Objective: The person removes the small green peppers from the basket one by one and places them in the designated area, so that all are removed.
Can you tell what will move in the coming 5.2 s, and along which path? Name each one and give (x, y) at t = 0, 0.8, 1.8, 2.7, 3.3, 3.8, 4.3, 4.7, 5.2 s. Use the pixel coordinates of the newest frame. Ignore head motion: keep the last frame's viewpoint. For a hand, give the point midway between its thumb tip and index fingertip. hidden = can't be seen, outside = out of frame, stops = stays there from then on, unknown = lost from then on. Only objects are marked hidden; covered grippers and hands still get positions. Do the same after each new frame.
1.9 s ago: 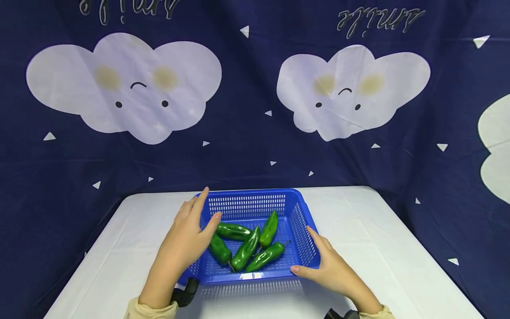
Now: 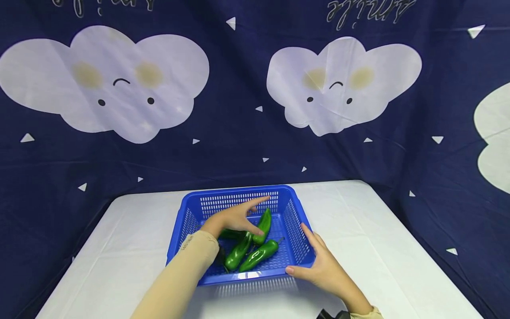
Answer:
left hand: (269, 216) (274, 222) (276, 229) stops

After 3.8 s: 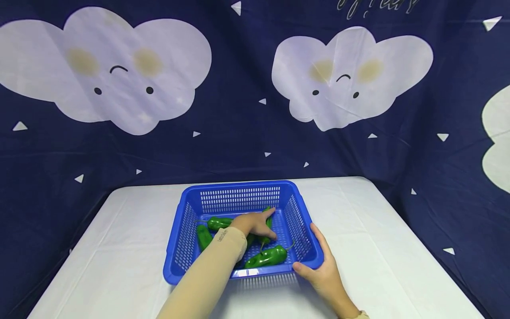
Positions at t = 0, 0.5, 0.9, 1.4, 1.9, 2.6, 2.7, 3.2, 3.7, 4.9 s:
light green pepper: (268, 227) (267, 227) (267, 227) (267, 227) (267, 226) (262, 213) (259, 210) (231, 199) (184, 199) (143, 229)
left hand: (277, 223) (277, 224) (277, 224) (277, 224) (277, 222) (273, 208) (271, 205) (245, 193) (198, 190) (156, 218)

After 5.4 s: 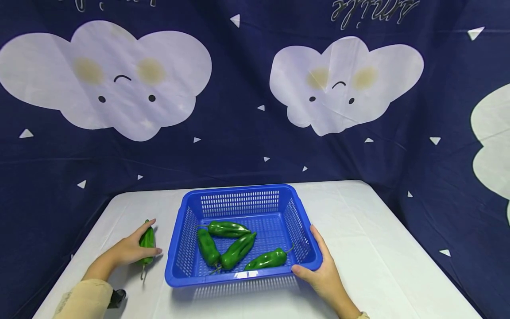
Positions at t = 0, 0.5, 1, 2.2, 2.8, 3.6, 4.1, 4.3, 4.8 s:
left hand: (158, 234) (159, 237) (158, 240) (211, 207) (247, 226) (252, 245) (256, 247) stops

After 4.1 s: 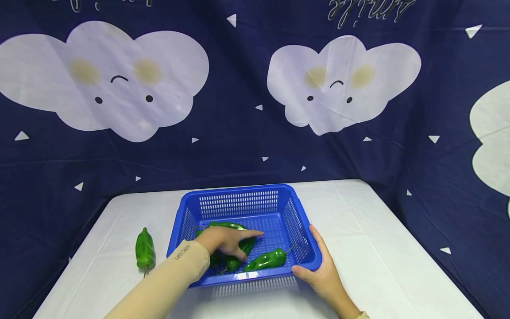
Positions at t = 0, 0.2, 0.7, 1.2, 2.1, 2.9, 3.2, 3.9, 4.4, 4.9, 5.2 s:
dark green pepper: (241, 252) (241, 251) (244, 248) (245, 247) (246, 241) (246, 240) (246, 240) (246, 241) (246, 240) (248, 236) (247, 227)
left hand: (256, 247) (256, 247) (258, 245) (259, 244) (256, 238) (255, 238) (255, 239) (255, 238) (255, 239) (257, 232) (257, 223)

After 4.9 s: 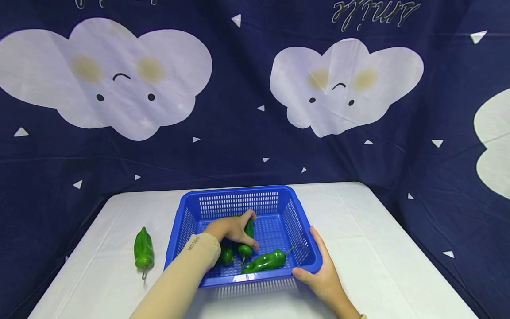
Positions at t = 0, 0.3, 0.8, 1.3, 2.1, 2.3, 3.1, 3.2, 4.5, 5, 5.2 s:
dark green pepper: (248, 237) (247, 228) (237, 216) (241, 207) (238, 196) (230, 195) (146, 216) (132, 224) (126, 260) stops
left hand: (257, 234) (257, 225) (248, 210) (252, 200) (248, 189) (240, 187) (152, 204) (139, 213) (132, 242) (127, 227) (144, 214)

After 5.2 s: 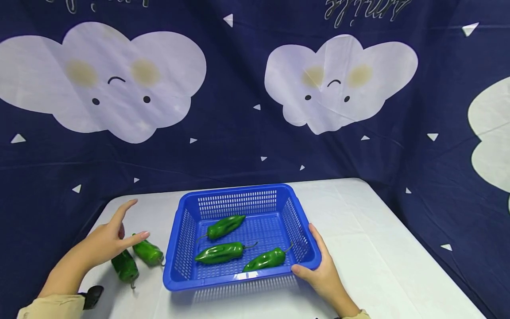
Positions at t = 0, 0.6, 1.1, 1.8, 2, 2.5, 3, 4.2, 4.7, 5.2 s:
dark green pepper: (220, 253) (220, 253) (220, 253) (221, 254) (223, 254) (228, 254) (233, 251) (236, 244) stops
left hand: (143, 216) (211, 210) (230, 240) (227, 261) (227, 258) (236, 257) (242, 253) (247, 242) stops

